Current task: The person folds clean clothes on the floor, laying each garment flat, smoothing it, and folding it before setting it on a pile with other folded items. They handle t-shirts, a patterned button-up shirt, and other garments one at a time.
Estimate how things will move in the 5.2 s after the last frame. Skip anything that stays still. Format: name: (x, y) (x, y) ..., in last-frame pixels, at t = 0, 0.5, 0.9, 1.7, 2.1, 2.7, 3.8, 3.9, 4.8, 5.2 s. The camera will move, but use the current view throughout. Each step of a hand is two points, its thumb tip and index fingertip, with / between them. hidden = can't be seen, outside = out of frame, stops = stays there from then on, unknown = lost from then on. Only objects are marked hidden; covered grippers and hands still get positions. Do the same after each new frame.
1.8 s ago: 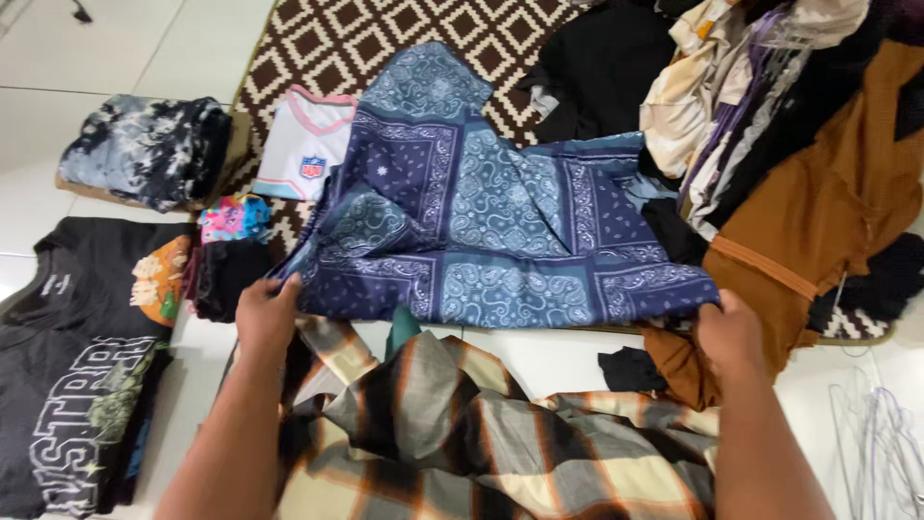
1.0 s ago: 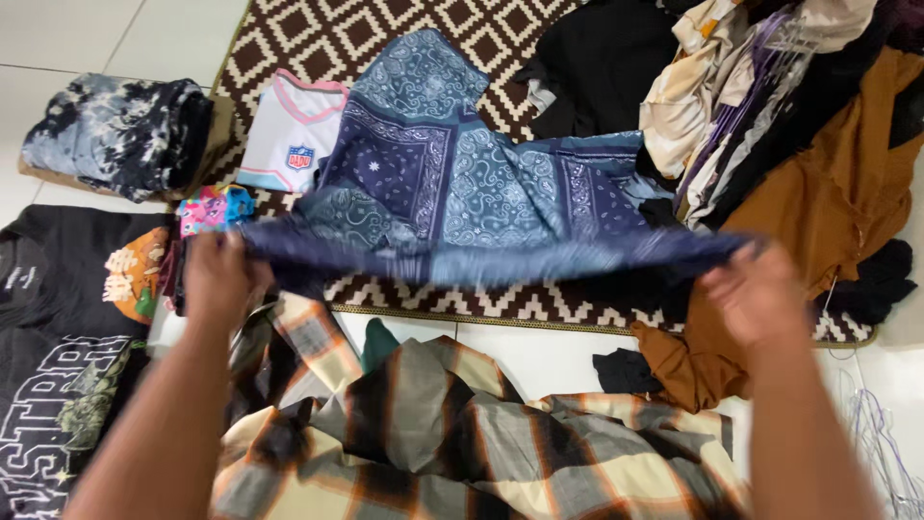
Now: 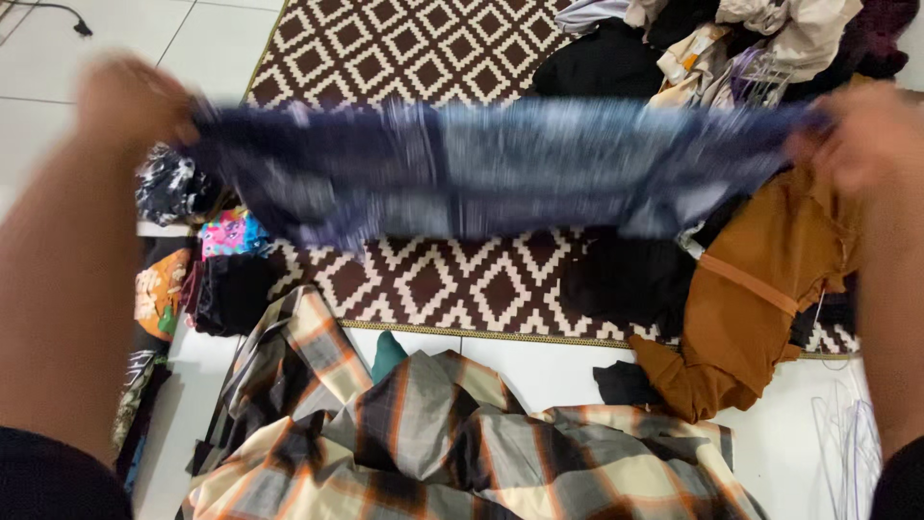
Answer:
blue bandana-print button-up shirt: (484, 166) (477, 178) (454, 255) (456, 254) (459, 247) (446, 251) (470, 251) (475, 252) (486, 256) (469, 252)
left hand: (192, 127)/(174, 105) (207, 215)/(178, 204) (265, 327)/(242, 323) (354, 329)/(337, 276) (324, 268)/(340, 264) (328, 277)/(334, 272) (335, 196)/(320, 185) (338, 165)/(320, 144) (326, 190)/(320, 189) (314, 158)/(319, 161)
right hand: (801, 157)/(799, 154) (775, 238)/(791, 234) (657, 333)/(671, 336) (537, 320)/(545, 296) (432, 228)/(444, 238) (430, 318)/(423, 315) (597, 175)/(600, 168) (602, 176)/(597, 162) (644, 162)/(646, 154) (668, 173)/(671, 177)

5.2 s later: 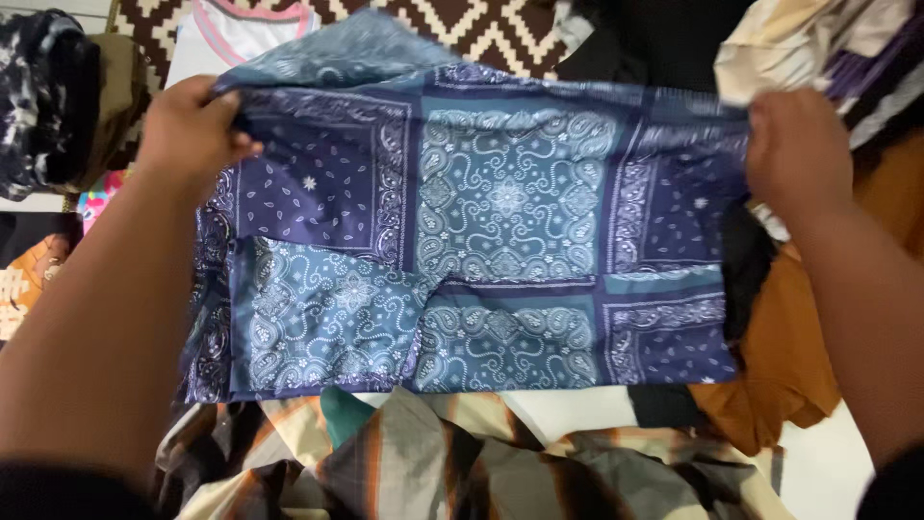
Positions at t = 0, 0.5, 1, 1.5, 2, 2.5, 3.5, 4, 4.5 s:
blue bandana-print button-up shirt: (469, 231) (462, 283) (449, 280) (458, 281) (458, 277) (462, 283) (474, 281) (461, 279) (470, 286)
left hand: (235, 99)/(244, 102) (232, 306)/(243, 283) (302, 249)/(276, 210) (256, 231)/(232, 210) (214, 214)/(232, 184) (194, 220)/(187, 213) (302, 224)/(287, 240) (299, 289)/(279, 251) (362, 286)/(328, 225)
right hand: (764, 121)/(765, 128) (723, 337)/(718, 324) (684, 189)/(699, 199) (726, 189)/(744, 198) (633, 218)/(626, 193) (651, 220)/(645, 210) (443, 243)/(453, 212) (438, 278)/(428, 263) (571, 300)/(608, 258)

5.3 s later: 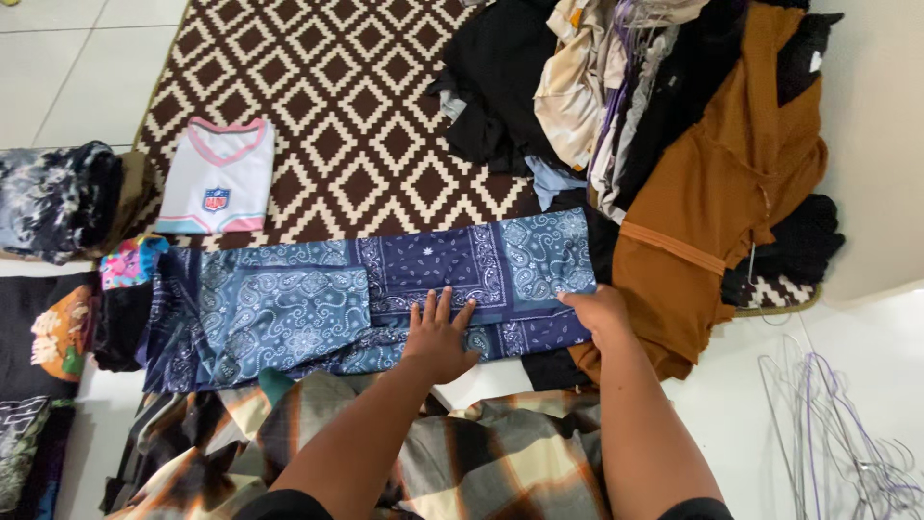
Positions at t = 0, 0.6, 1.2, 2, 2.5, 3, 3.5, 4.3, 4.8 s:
blue bandana-print button-up shirt: (375, 300) (307, 314) (299, 317) (301, 320) (298, 319) (304, 317) stops
left hand: (474, 354)/(467, 305) (343, 275)/(389, 284) (362, 279)/(360, 274) (386, 256)/(378, 251) (387, 258)/(382, 257) (387, 263)/(382, 259) (375, 243)/(374, 258) (372, 307)/(384, 281) (381, 306)/(369, 291)
right hand: (559, 292)/(564, 289) (398, 315)/(404, 283) (399, 312)/(413, 274) (402, 313)/(413, 280) (397, 306)/(412, 274) (413, 248)/(421, 261) (421, 248)/(416, 250) (405, 300)/(408, 288) (402, 286)/(405, 277)

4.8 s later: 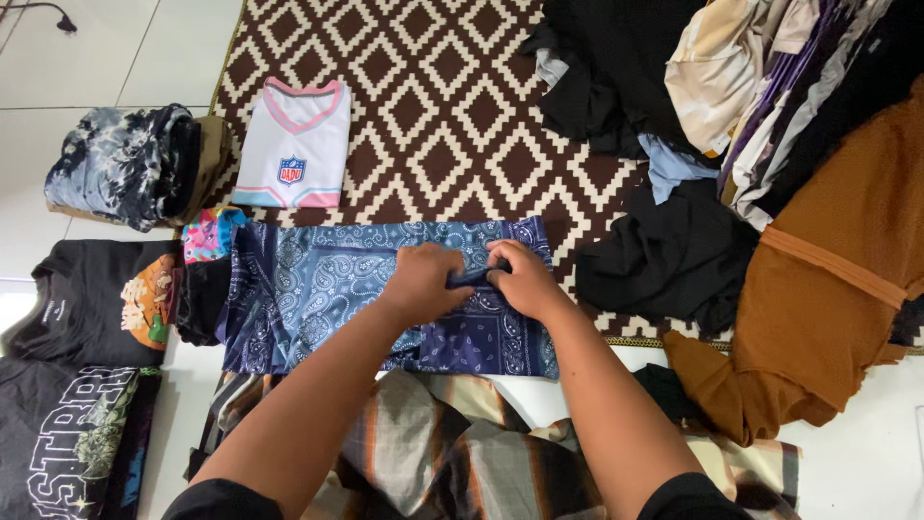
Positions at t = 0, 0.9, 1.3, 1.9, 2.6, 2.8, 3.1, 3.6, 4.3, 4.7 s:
blue bandana-print button-up shirt: (387, 296) (393, 298) (317, 296) (310, 292) (301, 293) (196, 283) (222, 332) (300, 306) (418, 75) (434, 95)
left hand: (465, 297)/(454, 279) (412, 268)/(399, 247) (264, 275)/(316, 283) (252, 314)/(248, 297) (293, 286)/(298, 292) (223, 286)/(275, 274) (160, 324)/(215, 283) (259, 276)/(312, 252) (340, 143)/(353, 149) (433, 182)/(415, 164)
right hand: (488, 276)/(492, 267) (538, 284)/(544, 295) (319, 268)/(336, 266) (343, 306)/(351, 262) (333, 288)/(346, 274) (256, 352)/(256, 324) (205, 463)/(189, 408) (382, 337)/(388, 306) (478, 137)/(490, 121) (498, 182)/(530, 162)

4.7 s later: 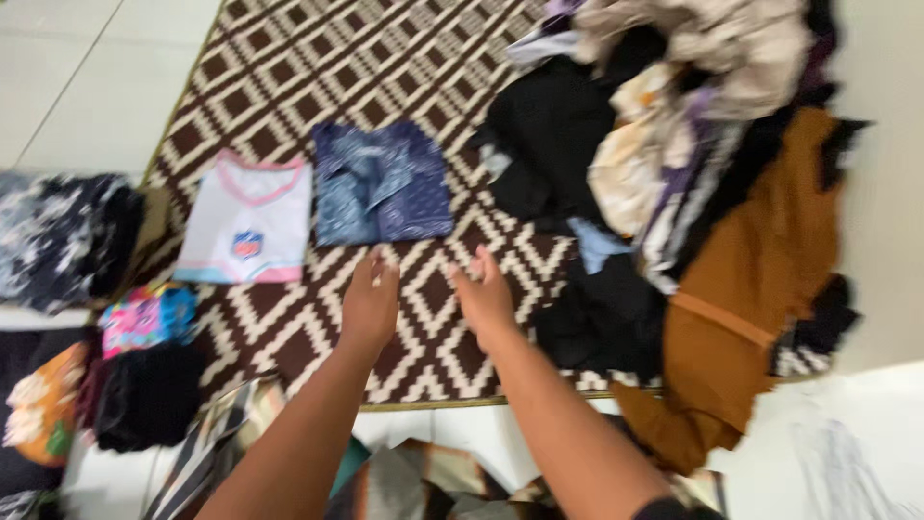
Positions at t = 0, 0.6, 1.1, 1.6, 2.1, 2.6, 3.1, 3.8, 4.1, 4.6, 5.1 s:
black garment with small label: (736, 166) (736, 166) (736, 166) (736, 166) (765, 165) (686, 263) (710, 251) (782, 357) outside outside outside
thin wire hanger: hidden hidden hidden hidden hidden hidden hidden (630, 437) (658, 503) outside outside
light gray garment: hidden (691, 194) (691, 194) (691, 194) (744, 185) (773, 475) stops
left hand: (394, 268)/(375, 249) (489, 461)/(461, 408) (512, 440)/(481, 397) (610, 360)/(580, 318) (597, 384)/(568, 339) (601, 428)/(573, 377) (616, 410)/(599, 380) (552, 333)/(557, 311) (411, 499)/(403, 473) outside outside
right hand: (453, 267)/(479, 247) (559, 452)/(584, 404) (579, 406)/(595, 374) (659, 212)/(732, 191) (671, 240)/(733, 202) (618, 373)/(635, 322) (680, 322)/(687, 312) (706, 478)/(720, 490) outside unknown

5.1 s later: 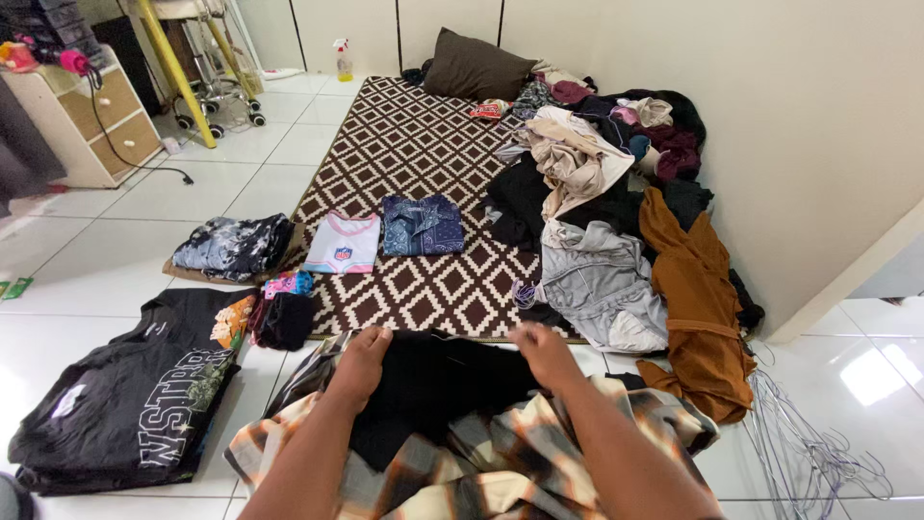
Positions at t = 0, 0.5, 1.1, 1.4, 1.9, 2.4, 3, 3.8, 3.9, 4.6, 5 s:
black garment with small label: (433, 383) (430, 388) (428, 395) (419, 402) (410, 400) (472, 388) (474, 361) (486, 270) (486, 275) (455, 427) (418, 405)
thin wire hanger: (462, 338) (451, 354) (420, 352) (405, 341) (441, 366) (763, 352) hidden hidden hidden hidden hidden
left hand: (389, 334)/(392, 345) (393, 348)/(390, 349) (386, 341)/(415, 337) (364, 331)/(385, 339) (350, 335)/(376, 343) (424, 372)/(420, 377) (487, 272)/(481, 274) (325, 254)/(323, 249) (297, 184)/(303, 189) (490, 418)/(486, 410) (528, 431)/(481, 345)
right hand: (509, 328)/(509, 334) (515, 355)/(507, 360) (434, 312)/(422, 318) (422, 334)/(416, 322) (454, 377)/(448, 376) (766, 416)/(801, 427) (691, 390)/(713, 387) (660, 185)/(627, 175) (756, 132)/(703, 127) (537, 403)/(513, 401) (531, 317)/(534, 308)

